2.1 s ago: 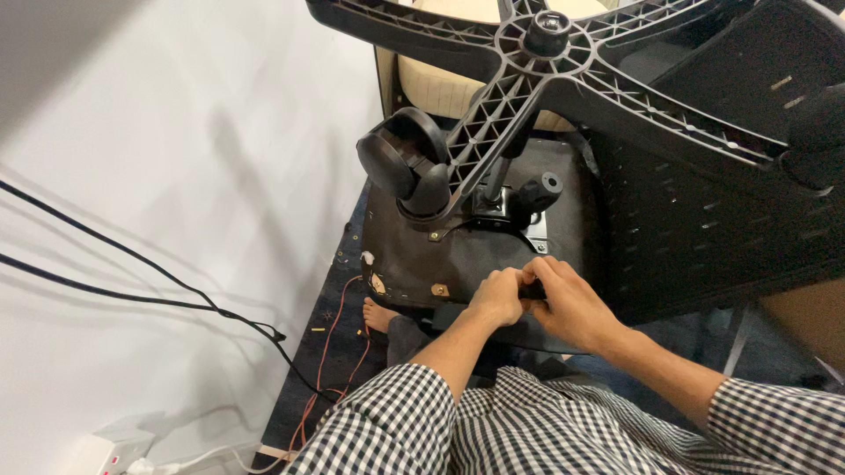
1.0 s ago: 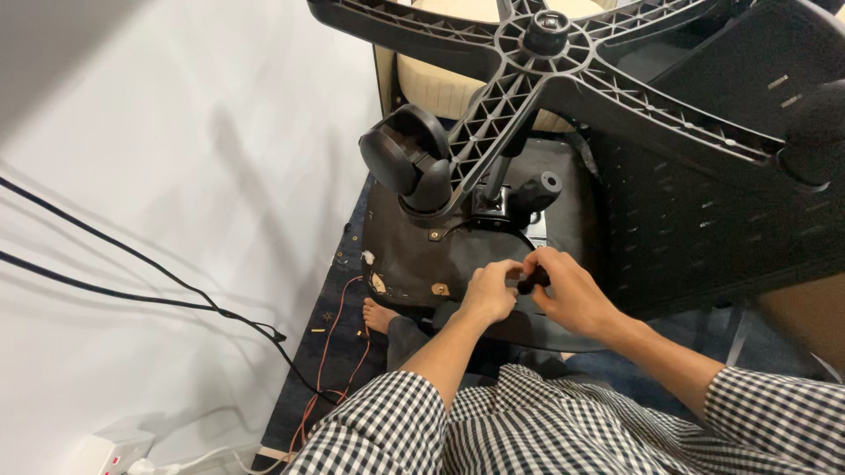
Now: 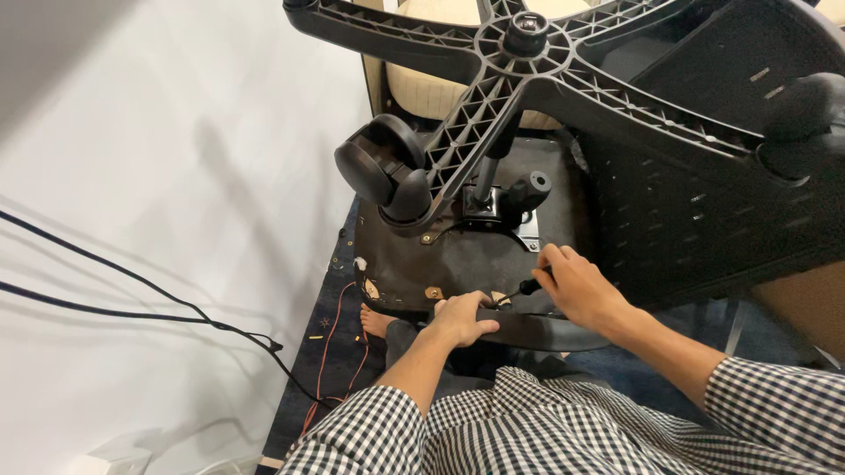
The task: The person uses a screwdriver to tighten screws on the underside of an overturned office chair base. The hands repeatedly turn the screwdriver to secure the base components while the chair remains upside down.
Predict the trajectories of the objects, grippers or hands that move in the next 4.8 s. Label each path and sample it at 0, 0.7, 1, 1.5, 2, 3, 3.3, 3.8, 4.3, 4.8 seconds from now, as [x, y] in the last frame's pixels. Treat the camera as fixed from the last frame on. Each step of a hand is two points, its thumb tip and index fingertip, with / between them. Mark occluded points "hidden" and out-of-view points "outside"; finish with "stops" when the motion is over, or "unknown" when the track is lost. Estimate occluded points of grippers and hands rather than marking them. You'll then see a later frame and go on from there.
left hand: [497, 327]/[486, 303] [498, 327]/[486, 304] [514, 293]/[519, 264] [520, 289]/[516, 261] [520, 292]/[523, 272] [523, 294]/[524, 270] [523, 297]/[526, 272] [529, 297]/[528, 277] stops
right hand: [538, 274]/[544, 267] [532, 289]/[543, 270] [533, 296]/[522, 269] [523, 282]/[524, 263] [518, 280]/[524, 260] [532, 295]/[528, 270] [538, 294]/[532, 274] [526, 300]/[529, 278] [539, 298]/[536, 272] [530, 287]/[538, 270]

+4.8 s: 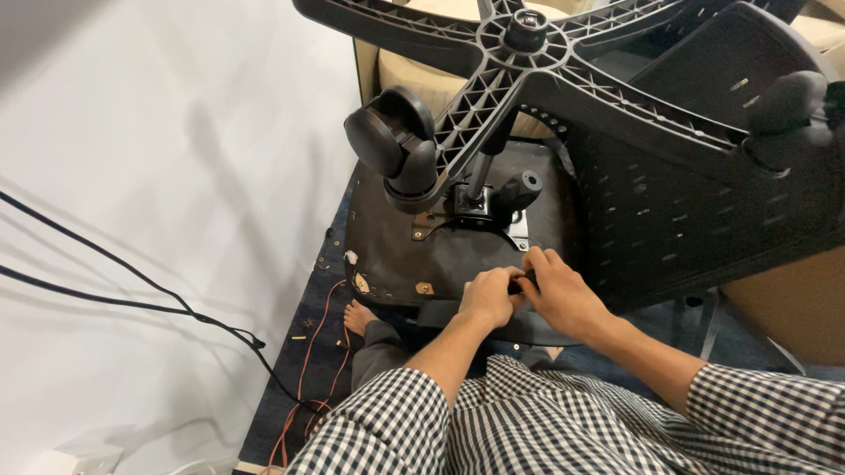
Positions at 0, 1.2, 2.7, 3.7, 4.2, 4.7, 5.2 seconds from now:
left hand: [523, 298]/[522, 275] [518, 296]/[518, 273] [513, 295]/[511, 270] [509, 302]/[505, 277] stops
right hand: [522, 284]/[529, 268] [523, 282]/[527, 273] [514, 278]/[527, 264] [504, 289]/[502, 276] [505, 301]/[503, 276] [503, 284]/[512, 272] [506, 295]/[500, 270]

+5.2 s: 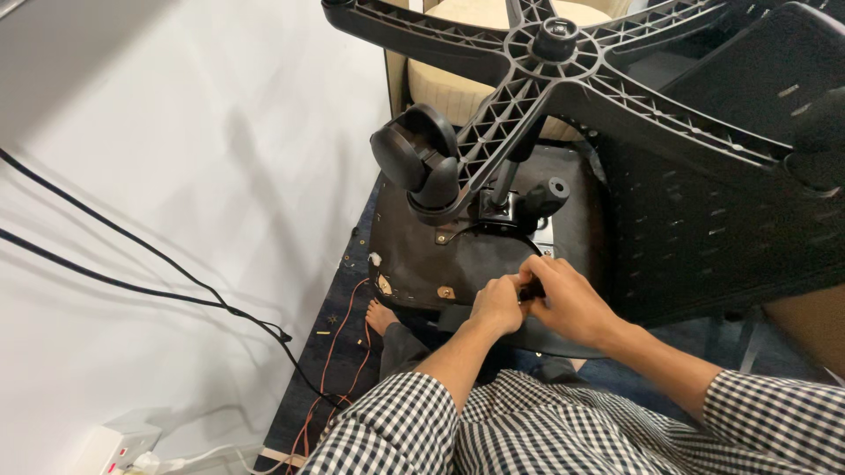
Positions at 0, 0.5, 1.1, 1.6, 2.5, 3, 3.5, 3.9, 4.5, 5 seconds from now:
left hand: [528, 309]/[525, 283] [530, 308]/[530, 281] [528, 308]/[523, 289] [532, 309]/[522, 289] [533, 307]/[530, 282] [531, 311]/[528, 285] [528, 310]/[512, 284] [515, 324]/[510, 311] [511, 320]/[509, 298] [514, 322]/[503, 296]
right hand: [528, 301]/[523, 276] [535, 301]/[532, 275] [526, 302]/[522, 282] [529, 311]/[526, 290] [527, 288]/[532, 276] [531, 304]/[527, 284] [546, 293]/[535, 266] [545, 296]/[536, 275] [548, 280]/[551, 265] [547, 294]/[537, 279]

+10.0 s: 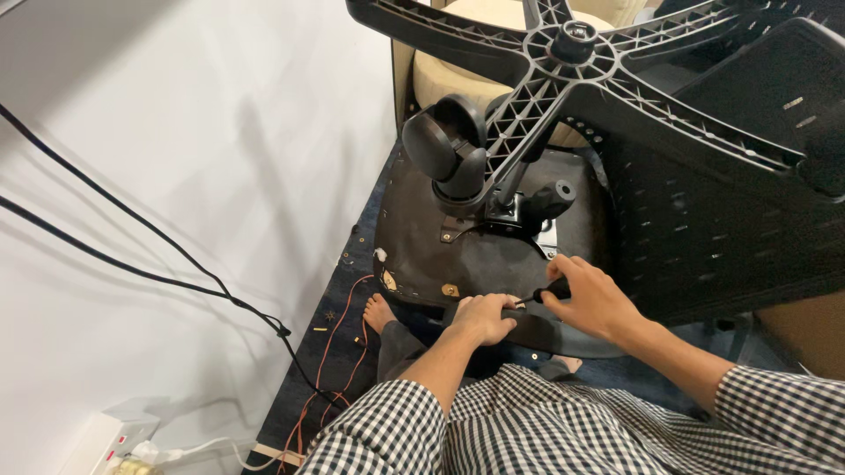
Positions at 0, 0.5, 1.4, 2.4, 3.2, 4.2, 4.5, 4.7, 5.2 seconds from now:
left hand: [514, 324]/[511, 308] [519, 304]/[517, 280] [521, 307]/[516, 288] [521, 305]/[514, 278] [524, 311]/[514, 286] [510, 327]/[514, 310] [515, 326]/[510, 298] [533, 316]/[529, 265] [535, 299]/[542, 269]

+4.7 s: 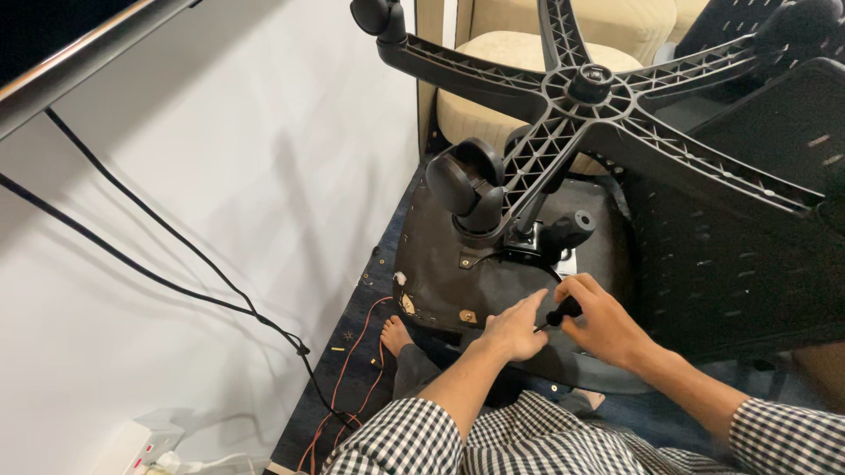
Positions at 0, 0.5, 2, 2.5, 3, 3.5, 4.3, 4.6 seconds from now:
black-handled screwdriver: [560, 314] [562, 308] [559, 309] [556, 309] [564, 303] [563, 302] [562, 270] [565, 272]
left hand: [546, 338]/[542, 287] [549, 321]/[554, 291] [519, 341]/[509, 331] [522, 334]/[521, 318] [561, 322]/[548, 305] [566, 316]/[563, 288] [565, 295]/[548, 277] [562, 296]/[552, 277]
right hand: [565, 321]/[559, 296] [564, 315]/[558, 289] [569, 313]/[567, 298] [556, 316]/[560, 293] [564, 311]/[573, 291] [569, 313]/[561, 288] [560, 278]/[563, 260] [563, 279]/[558, 261]

